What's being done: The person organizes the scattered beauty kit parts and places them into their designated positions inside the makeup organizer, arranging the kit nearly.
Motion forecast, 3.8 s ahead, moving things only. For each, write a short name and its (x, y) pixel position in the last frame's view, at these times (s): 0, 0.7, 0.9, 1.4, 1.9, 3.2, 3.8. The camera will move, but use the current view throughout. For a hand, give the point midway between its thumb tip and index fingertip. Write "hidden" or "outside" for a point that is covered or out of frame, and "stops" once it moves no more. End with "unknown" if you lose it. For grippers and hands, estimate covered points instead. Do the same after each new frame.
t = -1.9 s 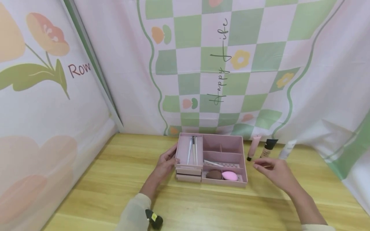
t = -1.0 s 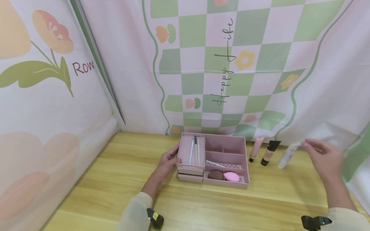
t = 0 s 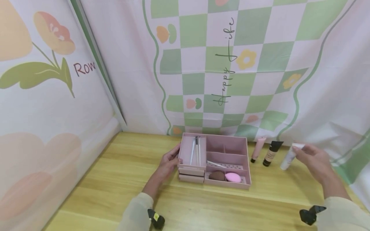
white cosmetic tube: (291, 155) (291, 154) (292, 150) (294, 143) (277, 137) (223, 136) (218, 144)

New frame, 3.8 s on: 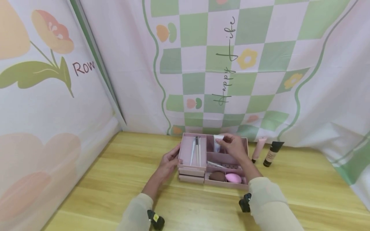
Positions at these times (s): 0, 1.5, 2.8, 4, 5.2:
right hand: (225, 138) (235, 135) (294, 135) unknown

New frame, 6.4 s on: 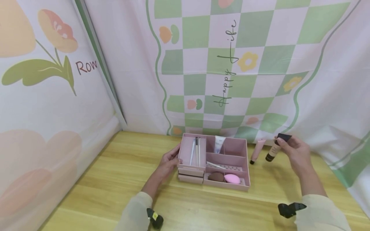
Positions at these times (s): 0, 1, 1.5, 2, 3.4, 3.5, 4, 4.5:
black and beige foundation tube: (276, 148) (274, 136) (262, 134) (247, 134) (230, 146) stops
right hand: (287, 138) (284, 125) (271, 122) (254, 124) (236, 141) stops

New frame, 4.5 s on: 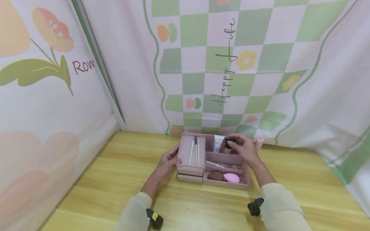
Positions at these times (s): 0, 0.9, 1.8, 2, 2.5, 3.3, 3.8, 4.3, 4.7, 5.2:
pink tube with black cap: (259, 144) (259, 144) (256, 150) (256, 150) (257, 150) (257, 148) (258, 139) (256, 134) (247, 138) (245, 143)
right hand: (236, 139) (267, 129) (267, 139) (266, 141) (266, 141) (265, 139) (267, 131) (265, 124) (256, 129) (254, 136)

